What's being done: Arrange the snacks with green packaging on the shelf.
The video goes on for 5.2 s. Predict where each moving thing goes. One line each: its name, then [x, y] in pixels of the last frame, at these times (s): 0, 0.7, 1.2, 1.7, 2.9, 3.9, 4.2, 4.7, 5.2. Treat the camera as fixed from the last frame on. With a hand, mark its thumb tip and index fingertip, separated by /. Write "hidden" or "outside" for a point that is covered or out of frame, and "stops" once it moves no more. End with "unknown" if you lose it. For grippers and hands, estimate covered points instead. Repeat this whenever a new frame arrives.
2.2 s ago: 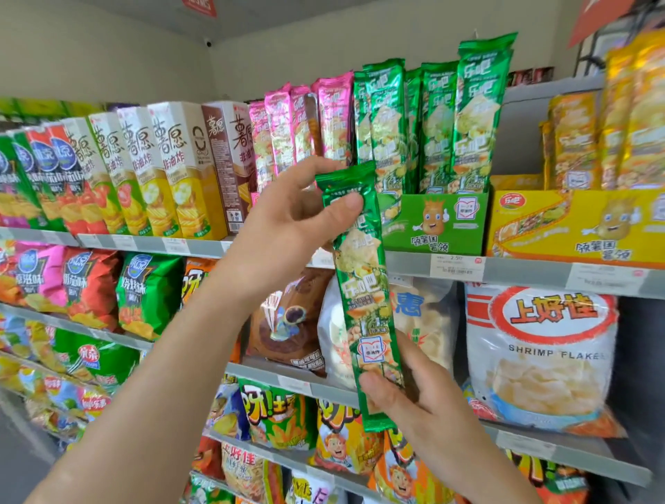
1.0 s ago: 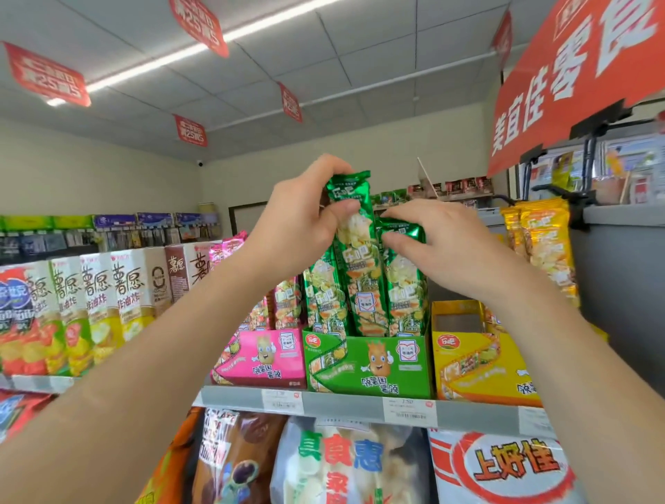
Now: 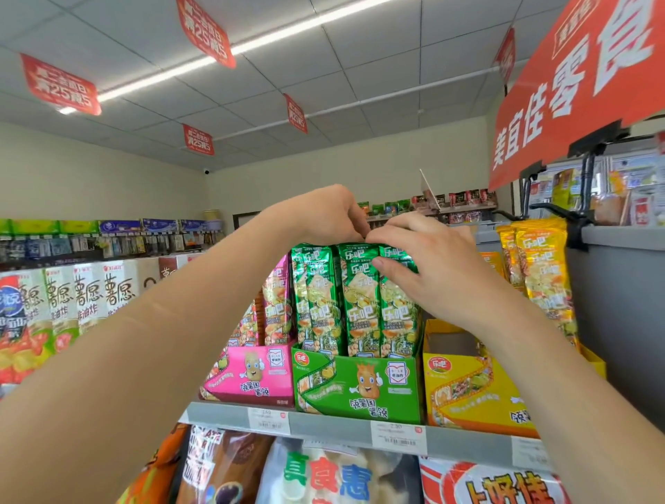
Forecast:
long green snack packet: hidden [316, 182] [240, 276] outside outside outside outside outside outside
left hand: [363, 237]/[374, 241] [269, 114]/[269, 118] [80, 234]/[86, 244] [113, 383]/[112, 405] outside outside outside outside outside
right hand: [372, 255]/[360, 234] [369, 254]/[359, 232] [376, 256]/[348, 239] outside/[187, 495] outside outside outside outside outside

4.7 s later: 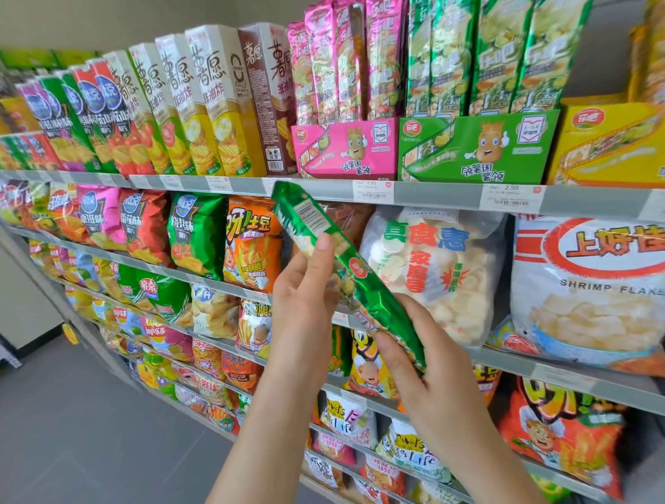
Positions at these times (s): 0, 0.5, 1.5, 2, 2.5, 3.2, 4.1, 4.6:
long green snack packet: [499, 54] [499, 54] [499, 54] [499, 54] [499, 54] [499, 54] [499, 54] [488, 64]
long green snack packet: [351, 275] [339, 266] [352, 250] [336, 259] [338, 262] [376, 201] outside outside
left hand: [331, 237]/[345, 243] [370, 270]/[364, 263] [394, 301]/[392, 279] [394, 289]/[367, 273] [369, 259]/[359, 245] [361, 133]/[330, 68] outside outside
right hand: [377, 333]/[374, 297] [398, 325]/[392, 279] [394, 338]/[390, 314] [387, 343]/[396, 303] [409, 344]/[396, 310] [422, 329]/[447, 323] outside outside

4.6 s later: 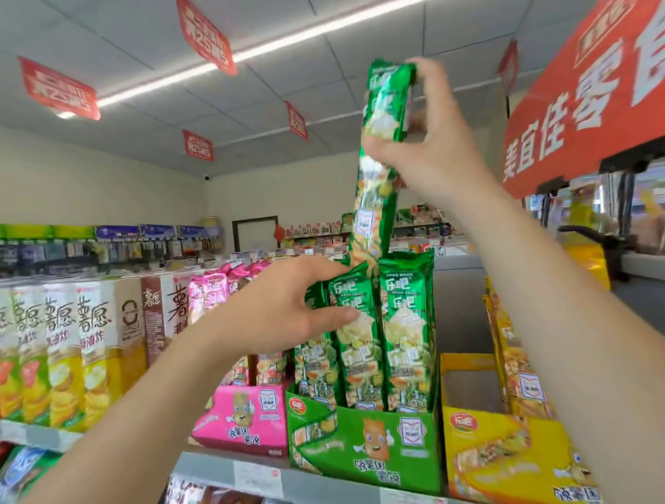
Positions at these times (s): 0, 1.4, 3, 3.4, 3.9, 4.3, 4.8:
long green snack packet: hidden hidden [472, 117] [466, 254] [437, 473] outside outside
left hand: [363, 309]/[357, 286] [353, 281]/[341, 306] [353, 299]/[360, 256] [320, 274]/[360, 249] outside outside outside
right hand: [366, 141]/[394, 70] [374, 260]/[357, 263] outside [547, 150]/[522, 140] [499, 348]/[513, 310] outside/[510, 421] outside

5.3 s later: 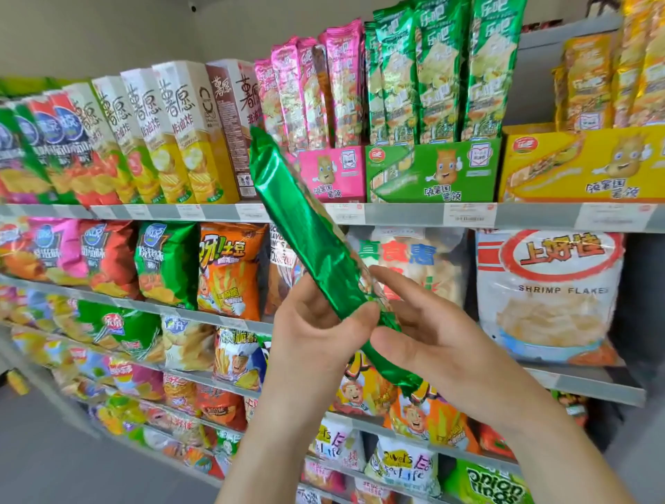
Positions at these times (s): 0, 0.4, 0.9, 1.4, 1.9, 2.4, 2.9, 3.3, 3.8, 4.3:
long green snack packet: [439, 81] [439, 81] [439, 81] [439, 81] [439, 81] [439, 81] [439, 81] [439, 81] [438, 90] [437, 98]
long green snack packet: [330, 260] [336, 272] [363, 297] [371, 293] [391, 301] [380, 271] [385, 220] [408, 155] [508, 49] outside
left hand: [378, 307]/[371, 283] [368, 290]/[364, 278] [312, 229]/[319, 226] [296, 214]/[323, 217] [324, 184]/[348, 190] [315, 164]/[334, 166] [362, 136]/[342, 136] [368, 46]/[399, 32] outside [454, 40]/outside
right hand: [362, 333]/[360, 265] [384, 359]/[368, 318] [405, 386]/[402, 354] [400, 370]/[403, 315] [419, 358]/[418, 335] [424, 356]/[403, 333] [416, 321]/[425, 236] [492, 197]/[417, 165] outside outside

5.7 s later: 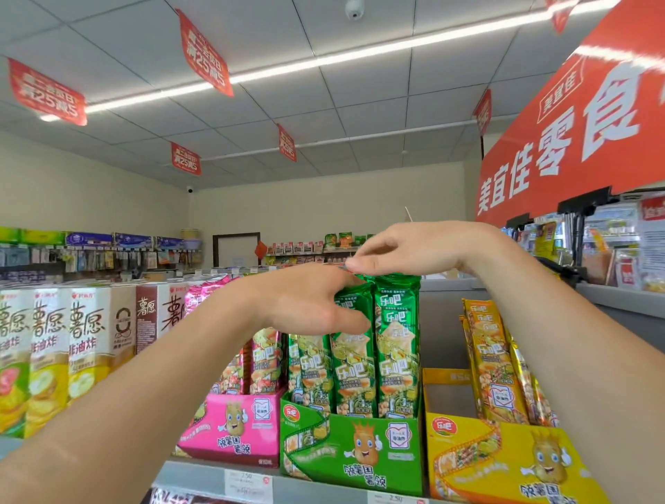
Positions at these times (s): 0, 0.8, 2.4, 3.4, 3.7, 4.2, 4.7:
long green snack packet: [353, 364] [346, 361] hidden hidden hidden [343, 353] [343, 353]
long green snack packet: hidden hidden [487, 229] [355, 464] outside outside outside
left hand: [372, 318]/[370, 274] [367, 287]/[372, 267] [441, 313]/[468, 297] outside/[388, 493] [366, 451]/[365, 489] [405, 442]/[413, 421] [458, 482]/[477, 478]
right hand: [340, 265]/[346, 271] [365, 275]/[373, 268] [564, 144]/[536, 122] outside/[388, 428] outside outside outside

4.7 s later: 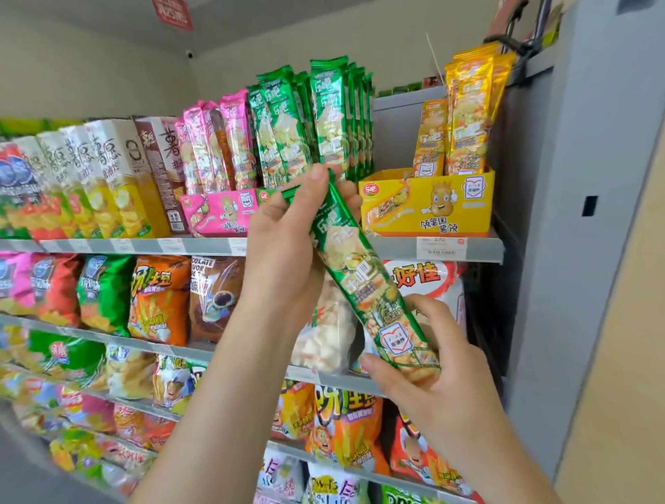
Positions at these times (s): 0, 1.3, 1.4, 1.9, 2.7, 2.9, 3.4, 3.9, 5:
long green snack packet: [364, 281] [239, 211] [230, 207] [255, 202] [278, 126] [290, 29] outside [325, 38] hidden
left hand: [322, 173]/[341, 177] [250, 229]/[255, 217] [241, 216]/[244, 203] [251, 184]/[267, 178] [283, 138]/[299, 107] [277, 60]/[292, 26] [293, 117]/[318, 78] [289, 116]/[316, 78] [308, 111]/[336, 63]
right hand: [360, 364]/[385, 307] [246, 260]/[261, 231] [233, 260]/[241, 236] [272, 290]/[280, 229] [275, 97]/[279, 36] outside outside [300, 11]/outside [272, 21]/[295, 97]

